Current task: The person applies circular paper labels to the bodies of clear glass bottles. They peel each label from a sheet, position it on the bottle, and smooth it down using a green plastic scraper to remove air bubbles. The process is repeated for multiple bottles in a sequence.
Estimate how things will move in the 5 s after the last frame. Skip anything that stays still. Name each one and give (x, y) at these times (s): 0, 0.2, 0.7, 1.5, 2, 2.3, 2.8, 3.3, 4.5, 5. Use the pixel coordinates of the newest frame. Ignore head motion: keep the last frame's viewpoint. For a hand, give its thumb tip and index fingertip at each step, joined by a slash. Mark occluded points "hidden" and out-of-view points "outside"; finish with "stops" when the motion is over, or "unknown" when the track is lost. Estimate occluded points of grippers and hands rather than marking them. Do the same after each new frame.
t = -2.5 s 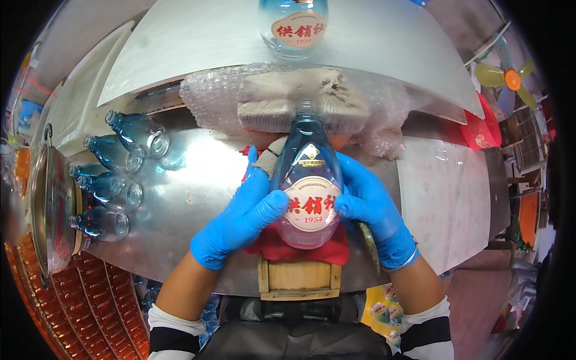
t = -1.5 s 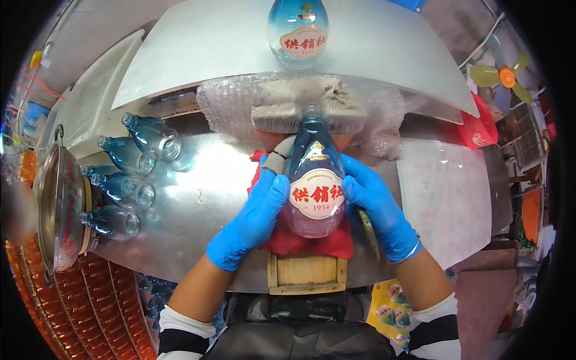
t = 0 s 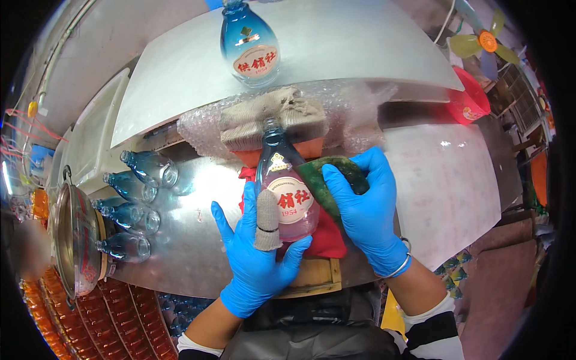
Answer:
green plastic scraper: (329, 183) (336, 187) (343, 192) (346, 205) (331, 205) (335, 189) (353, 203) (340, 201) (312, 235) (310, 259)
left hand: (305, 238)/(264, 190) (309, 240)/(260, 185) (316, 237)/(280, 153) (296, 240)/(285, 154) (307, 240)/(265, 180) (306, 239)/(287, 181) (308, 230)/(275, 168) (308, 234)/(269, 182) (256, 238)/(266, 182) (306, 234)/(257, 175)
right hand: (327, 169)/(346, 168) (341, 168)/(354, 174) (350, 172)/(359, 178) (352, 181)/(356, 190) (336, 188)/(353, 193) (333, 170)/(353, 176) (360, 182)/(369, 191) (343, 180)/(356, 189) (321, 266)/(290, 265) (333, 264)/(305, 273)

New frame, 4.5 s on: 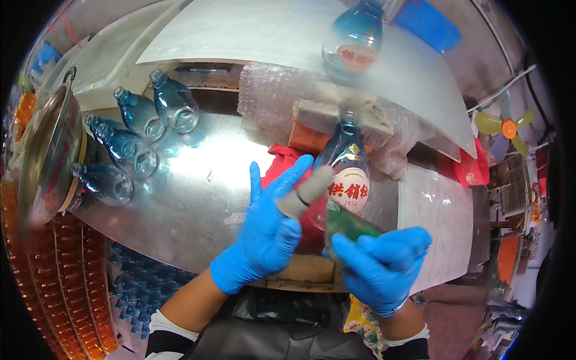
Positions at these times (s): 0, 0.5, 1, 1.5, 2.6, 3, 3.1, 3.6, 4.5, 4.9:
blue gradient glass bottle: (346, 171) (338, 178) (325, 174) (320, 176) (410, 321) outside outside hidden hidden hidden
green plastic scraper: (349, 231) (334, 255) (367, 220) (369, 221) (446, 322) hidden hidden hidden hidden hidden
blue gradient glass bottle: (129, 151) (129, 151) (129, 151) (129, 151) (129, 151) hidden hidden hidden (136, 141) (223, 163)
left hand: (305, 219)/(316, 167) (328, 231)/(314, 157) (295, 229)/(308, 201) (321, 228)/(295, 145) (375, 349)/(416, 248) (365, 297)/(401, 267) (373, 289)/(408, 257) (352, 277)/(367, 256) (150, 135)/(121, 119) (205, 152)/(193, 103)
right hand: (342, 264)/(327, 256) (349, 265)/(332, 267) (367, 234)/(367, 238) (367, 221)/(375, 217) (455, 290)/(446, 284) outside outside (374, 350)/(375, 344) (459, 285)/(458, 279) (383, 308)/(393, 289)

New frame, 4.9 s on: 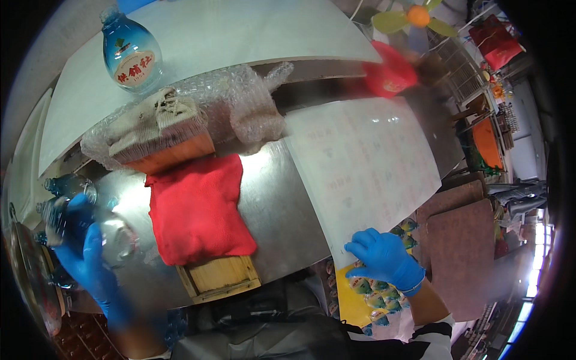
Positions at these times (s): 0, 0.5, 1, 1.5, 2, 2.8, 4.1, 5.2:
green plastic scraper: hidden hidden hidden (369, 257) (384, 231) (409, 181) (440, 179) hidden
blue gradient glass bottle: (97, 229) (168, 187) (172, 183) stops
translucent white cover sheet: (362, 169) (359, 172) (362, 174) (360, 171) (363, 166) (412, 133) hidden hidden
left hand: (88, 227)/(64, 198) (149, 185)/(118, 157) (143, 221)/(101, 188) (341, 271)/(343, 234) (337, 265)/(338, 221) (335, 270)/(324, 222) (202, 259)/(192, 218) (102, 256)/(102, 218)
right hand: (349, 271)/(351, 248) (344, 265)/(351, 252) (348, 264)/(349, 246) (350, 264)/(355, 242) (373, 230)/(376, 225) (413, 150)/(418, 149) (453, 156)/(449, 151) (383, 187)/(368, 188)

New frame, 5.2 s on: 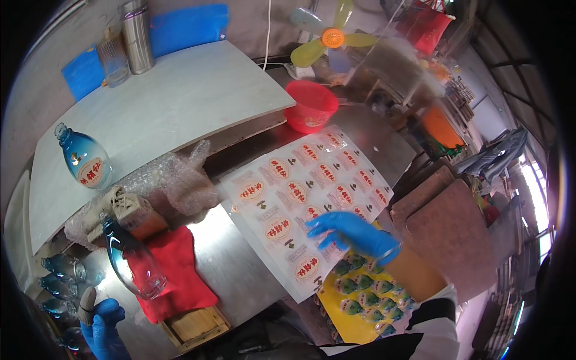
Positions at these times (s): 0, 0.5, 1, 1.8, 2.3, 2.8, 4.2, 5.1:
green plastic scraper: hidden hidden hidden (178, 269) (191, 286) (204, 300) (200, 305) (203, 302)
blue gradient glass bottle: (133, 261) (136, 279) (149, 259) (138, 264) stops
round label with red characters: hidden hidden hidden (149, 276) (154, 272) (150, 266) (144, 263) (145, 265)
left hand: (97, 318)/(92, 290) (171, 308)/(115, 266) (181, 293)/(129, 252) (155, 291)/(117, 247) (130, 248)/(137, 238) (116, 254)/(131, 236) (120, 242)/(133, 227) (146, 295)/(126, 246)
right hand: (322, 221)/(309, 225) (389, 190)/(384, 196) (367, 198)/(368, 194) (142, 236)/(148, 223) (164, 290)/(184, 276) (172, 267)/(178, 268) (163, 279)/(173, 267) (168, 278)/(174, 268)

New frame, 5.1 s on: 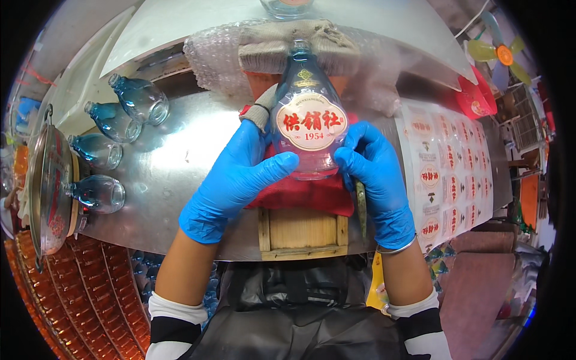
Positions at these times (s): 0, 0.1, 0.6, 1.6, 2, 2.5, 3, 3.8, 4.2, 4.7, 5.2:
green plastic scraper: (361, 205) (360, 205) (344, 178) (335, 197) (343, 195) (369, 177) (319, 189) (327, 40) (359, 184) (376, 182) (367, 207)
round label with red characters: (311, 122) (310, 122) (309, 121) (324, 125) (308, 130) (309, 137) (313, 143) (319, 144) (316, 140) (312, 145) (304, 146)
left hand: (305, 158)/(281, 92) (306, 161)/(281, 92) (308, 164)/(278, 93) (312, 183)/(263, 107) (305, 186)/(246, 98) (307, 187)/(257, 96) (314, 83)/(309, 91) (292, 119)/(283, 98) (301, 131)/(284, 87) (281, 131)/(281, 102) (281, 135)/(279, 109)
right hand: (332, 155)/(344, 148) (345, 145)/(347, 145) (363, 164)/(367, 158) (329, 229)/(307, 226) (358, 210)/(342, 212) (375, 197)/(366, 200) (347, 205)/(319, 206) (330, 47)/(325, 22) (325, 138)/(351, 131) (337, 139)/(343, 133) (330, 157)/(338, 138)

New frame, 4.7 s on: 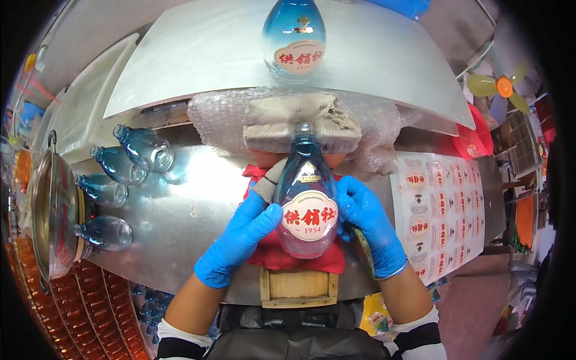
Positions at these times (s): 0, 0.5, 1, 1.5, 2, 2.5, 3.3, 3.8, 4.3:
green plastic scraper: (364, 249) (354, 271) (347, 275) (339, 271) (365, 266) (353, 262) (359, 268) (357, 254) (355, 258)
round label with red characters: (310, 216) (302, 217) (301, 215) (300, 214) (301, 213) (296, 210) (302, 211) (313, 211) (315, 211)
left hand: (282, 208)/(283, 168) (282, 214)/(280, 173) (283, 213)/(277, 171) (281, 212)/(278, 171) (280, 210)/(279, 171) (273, 202)/(275, 170) (288, 243)/(270, 176) (291, 205)/(290, 165) (288, 205)/(291, 165)
right hand: (332, 212)/(339, 201) (325, 230)/(334, 207) (325, 231)/(334, 208) (317, 223)/(330, 203) (326, 228)/(334, 205) (324, 226)/(331, 203) (326, 237)/(340, 209) (326, 204)/(344, 198) (330, 205)/(341, 197)

